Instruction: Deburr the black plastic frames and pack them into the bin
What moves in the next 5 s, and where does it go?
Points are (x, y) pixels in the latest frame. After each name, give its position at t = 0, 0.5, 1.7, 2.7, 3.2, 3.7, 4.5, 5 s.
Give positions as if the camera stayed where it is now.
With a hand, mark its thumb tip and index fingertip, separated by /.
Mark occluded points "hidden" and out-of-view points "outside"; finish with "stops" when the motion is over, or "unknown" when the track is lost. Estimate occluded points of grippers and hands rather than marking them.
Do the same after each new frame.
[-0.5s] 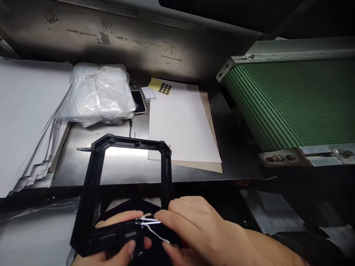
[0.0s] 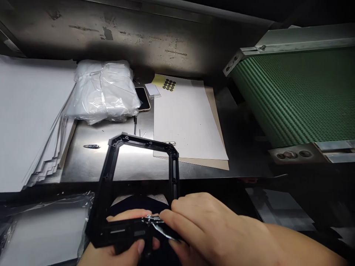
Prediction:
black plastic frame: hidden (132, 190) (136, 189) hidden hidden (156, 210) (155, 213) (159, 212)
metal nail clipper: (158, 224) (155, 215) (157, 216) (182, 171) (183, 197) (148, 229) (142, 229) (151, 227)
right hand: (171, 240)/(165, 229) (176, 224)/(167, 225) (175, 231)/(165, 221) (189, 173)/(179, 168) (195, 210)/(186, 190) (157, 236)/(155, 234) (153, 249)/(159, 249) (160, 238)/(166, 241)

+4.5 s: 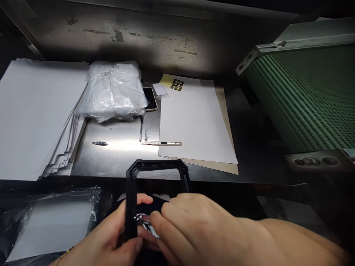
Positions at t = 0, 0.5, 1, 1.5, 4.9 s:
metal nail clipper: (146, 224) (154, 223) (151, 216) (156, 216) (160, 214)
left hand: (144, 231)/(150, 200) (145, 234)/(154, 200) (153, 230)/(157, 200) (145, 230)/(152, 195) (146, 241)/(156, 197)
right hand: (156, 244)/(162, 245) (163, 234)/(169, 238) (166, 233)/(166, 236) (159, 227)/(164, 220) (178, 234)/(167, 221)

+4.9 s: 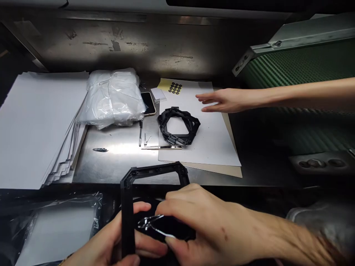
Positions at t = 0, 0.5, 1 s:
black plastic frame: (157, 214) (158, 212) (122, 173)
metal nail clipper: (153, 225) (147, 233) (187, 166)
left hand: (140, 253)/(152, 206) (144, 250)/(153, 204) (130, 204)/(121, 202)
right hand: (170, 245)/(159, 232) (156, 247)/(157, 236) (191, 174)/(179, 165)

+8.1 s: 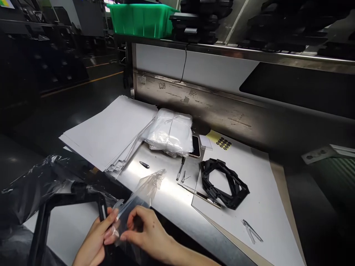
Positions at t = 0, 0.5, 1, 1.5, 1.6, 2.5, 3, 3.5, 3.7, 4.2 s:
black plastic frame: (69, 229) (68, 249) (58, 258) (78, 246) (84, 244) hidden hidden (92, 233) (53, 244) (122, 246)
clear plastic bag: (139, 199) (143, 210) (138, 211) (146, 213) (149, 212) (121, 213) (116, 216) (126, 231) (113, 229) (121, 222)
left hand: (120, 208)/(117, 220) (116, 221)/(115, 226) (113, 223)/(110, 228) (123, 235)/(120, 240) (126, 235)/(120, 241) unknown
right hand: (119, 237)/(125, 230) (120, 237)/(126, 235) (112, 261)/(117, 248) (120, 251)/(125, 250) (121, 252)/(125, 251) (168, 195)/(169, 187) (164, 211)/(162, 205) (114, 240)/(120, 238) (131, 211)/(137, 214) (136, 174)/(141, 177)

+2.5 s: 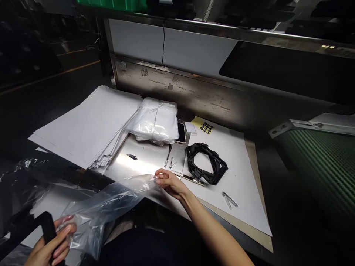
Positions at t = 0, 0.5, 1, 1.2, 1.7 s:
black plastic frame: hidden hidden (77, 232) (30, 252) (111, 237)
clear plastic bag: (108, 207) (103, 210) (114, 223) (100, 224) (107, 215)
right hand: (155, 182)/(156, 174) (152, 197)/(151, 192) (102, 233)/(108, 231) (116, 204)/(124, 205) (119, 166)/(126, 169)

